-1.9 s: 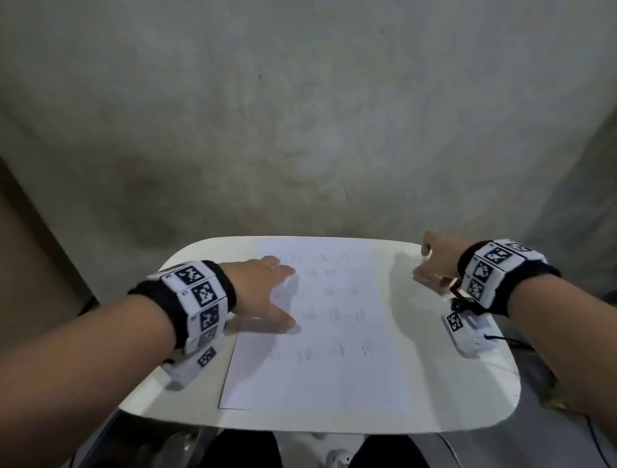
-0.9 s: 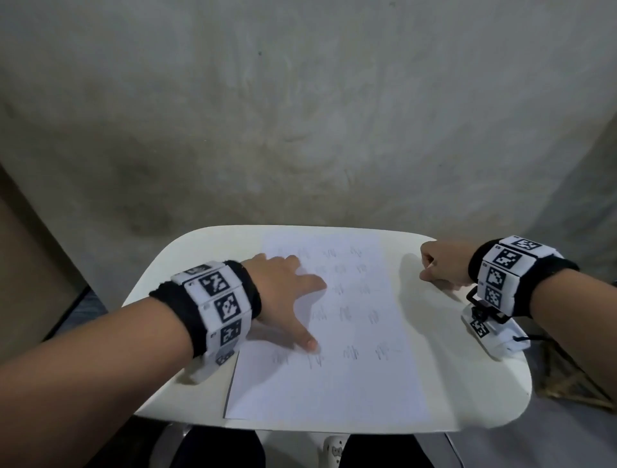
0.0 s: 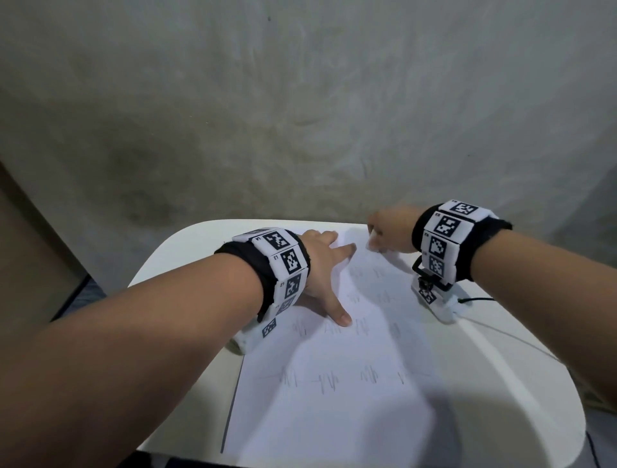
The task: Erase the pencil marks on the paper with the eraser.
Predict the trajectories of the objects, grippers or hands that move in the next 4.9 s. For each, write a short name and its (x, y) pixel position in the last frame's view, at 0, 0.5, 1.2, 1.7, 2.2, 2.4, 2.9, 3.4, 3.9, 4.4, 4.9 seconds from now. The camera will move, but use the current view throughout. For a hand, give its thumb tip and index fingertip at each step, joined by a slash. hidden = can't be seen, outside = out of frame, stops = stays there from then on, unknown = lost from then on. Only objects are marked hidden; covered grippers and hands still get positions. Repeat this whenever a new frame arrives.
small white eraser: (371, 239) (366, 239) (370, 245) (377, 247) (366, 240) (361, 239) (365, 248) (378, 248) (374, 234) (352, 245) (344, 246)
left hand: (347, 322)/(354, 240) (348, 323)/(353, 242) (348, 323)/(352, 240) (347, 322)/(352, 240) (348, 323)/(352, 240) (348, 322)/(352, 240) (348, 323)/(353, 240) (347, 321)/(354, 240) (346, 324)/(329, 234) stops
right hand: (375, 243)/(380, 243) (371, 243)/(371, 245) (375, 250)/(376, 245) (382, 251)/(386, 247) (371, 245)/(373, 239) (370, 244)/(373, 242) (375, 250)/(377, 245) (384, 249)/(386, 245) (377, 239)/(382, 236) (354, 249)/(360, 243) (349, 249)/(354, 244)

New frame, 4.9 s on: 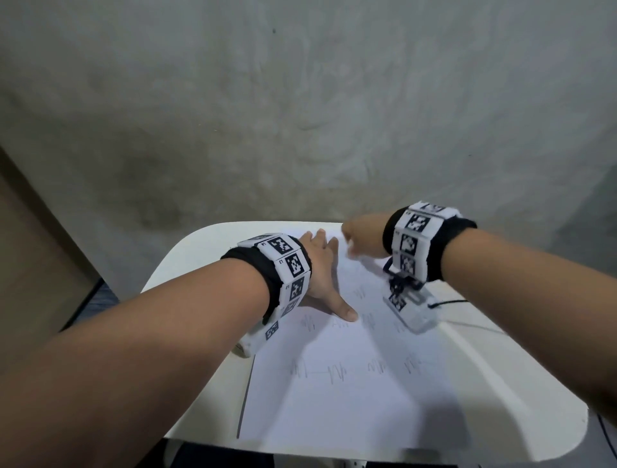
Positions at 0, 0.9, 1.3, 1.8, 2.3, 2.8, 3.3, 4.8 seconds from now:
small white eraser: (349, 245) (351, 239) (345, 241) (342, 243) (329, 250) (324, 251) hidden hidden
left hand: (354, 318)/(334, 236) (354, 318)/(335, 236) (355, 318)/(336, 238) (327, 313)/(321, 234) (327, 314)/(322, 235) (327, 314)/(322, 236) (296, 313)/(291, 234) (296, 314)/(292, 234)
right hand: (354, 248)/(359, 243) (352, 243)/(360, 242) (347, 251)/(351, 244) (346, 249)/(352, 241) (335, 251)/(337, 243) (334, 250)/(335, 248) (331, 251)/(332, 244) (318, 252)/(320, 242)

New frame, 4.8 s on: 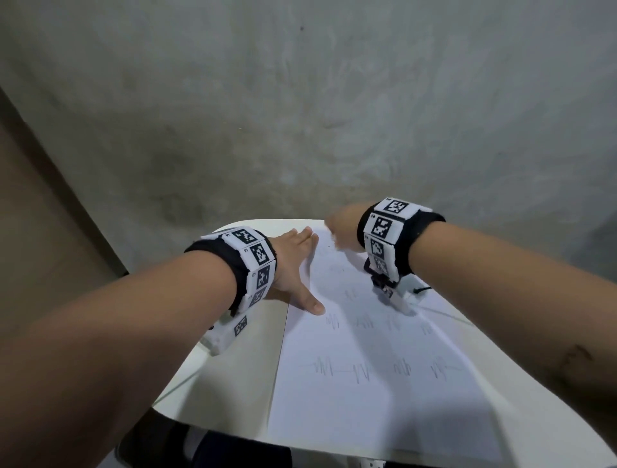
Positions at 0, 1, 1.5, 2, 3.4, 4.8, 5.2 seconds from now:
white paper sheet with pencil marks: (374, 324) (381, 324) (382, 323) (381, 325) (385, 323) stops
small white eraser: hidden (322, 248) (336, 235) hidden (311, 241) (336, 232) (334, 242)
left hand: (320, 312)/(315, 232) (327, 312)/(321, 233) (325, 310)/(317, 234) (319, 304)/(312, 231) (310, 305)/(311, 232) stops
right hand: (340, 250)/(342, 241) (337, 251)/(341, 242) (341, 249)/(349, 241) (337, 247)/(339, 240) (316, 247)/(318, 240) (338, 240)/(343, 236) (344, 246)/(353, 241)

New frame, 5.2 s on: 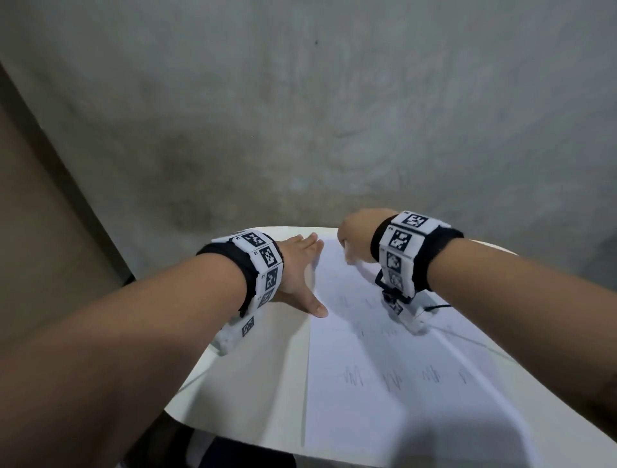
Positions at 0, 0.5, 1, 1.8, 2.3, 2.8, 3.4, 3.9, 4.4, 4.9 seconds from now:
small white eraser: (345, 250) (331, 241) (333, 243) (335, 248) (329, 263) (331, 266) (347, 257) (347, 260) (345, 266) (358, 258)
right hand: (355, 254)/(364, 249) (337, 246)/(342, 250) (338, 251)/(343, 246) (335, 256)/(340, 248) (330, 270)/(330, 262) (336, 275)/(339, 275) (348, 266)/(353, 266) (350, 267)/(351, 261) (352, 269)/(353, 261) (360, 264)/(364, 260)

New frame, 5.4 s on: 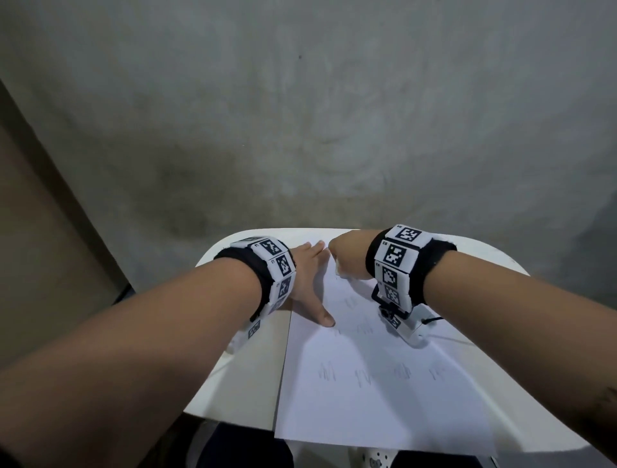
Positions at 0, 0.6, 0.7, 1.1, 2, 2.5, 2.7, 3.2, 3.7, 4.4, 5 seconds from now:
white paper sheet with pencil marks: (377, 330) (376, 332) (376, 331) (375, 330) (374, 330) (374, 331) (375, 331) (374, 330) (374, 331) (373, 331) (350, 327)
small white eraser: (338, 267) (327, 280) (340, 265) (339, 270) (350, 272) (350, 276) (350, 278) (356, 277) (373, 264) (396, 249) (354, 266)
left hand: (331, 322)/(328, 242) (325, 324)/(329, 246) (326, 326)/(326, 246) (325, 326)/(325, 245) (325, 325)/(325, 246) (326, 323)/(325, 246) (327, 325)/(325, 246) (326, 329)/(325, 246) (327, 325)/(325, 245) (356, 313)/(344, 239) (346, 318)/(347, 245)
right hand: (343, 267)/(350, 269) (333, 281)/(325, 265) (339, 270)/(336, 261) (346, 270)/(341, 260) (358, 272)/(355, 269) (356, 275)/(353, 270) (357, 278)/(354, 272) (360, 276)/(357, 272) (367, 276)/(364, 269) (404, 253)/(405, 256) (366, 269)/(359, 265)

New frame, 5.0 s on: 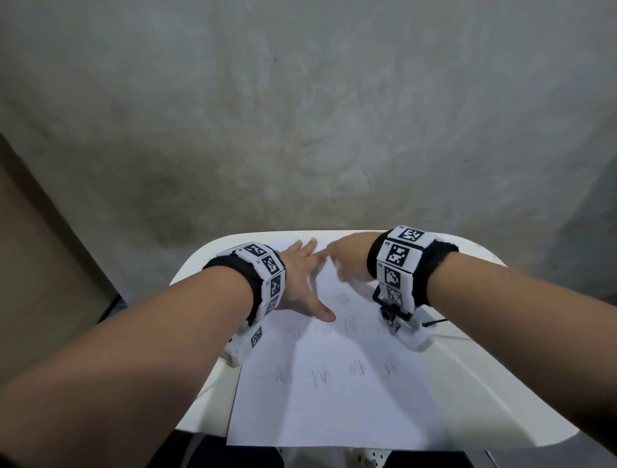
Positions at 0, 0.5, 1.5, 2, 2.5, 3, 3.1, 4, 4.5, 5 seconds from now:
small white eraser: (337, 267) (339, 262) (348, 262) (335, 269) (359, 242) (359, 252) (354, 255) (359, 260) (371, 258) (376, 262)
left hand: (329, 320)/(330, 246) (330, 321)/(329, 245) (329, 319)/(327, 246) (330, 319)/(330, 245) (329, 319)/(328, 246) (353, 315)/(343, 241) stops
right hand: (349, 270)/(343, 266) (344, 271)/(344, 261) (353, 270)/(352, 266) (345, 274)/(332, 268) (365, 247)/(362, 254) (368, 253)/(364, 251) (360, 258)/(352, 246) (364, 263)/(354, 262) (377, 263)/(369, 260) (382, 268)/(374, 262)

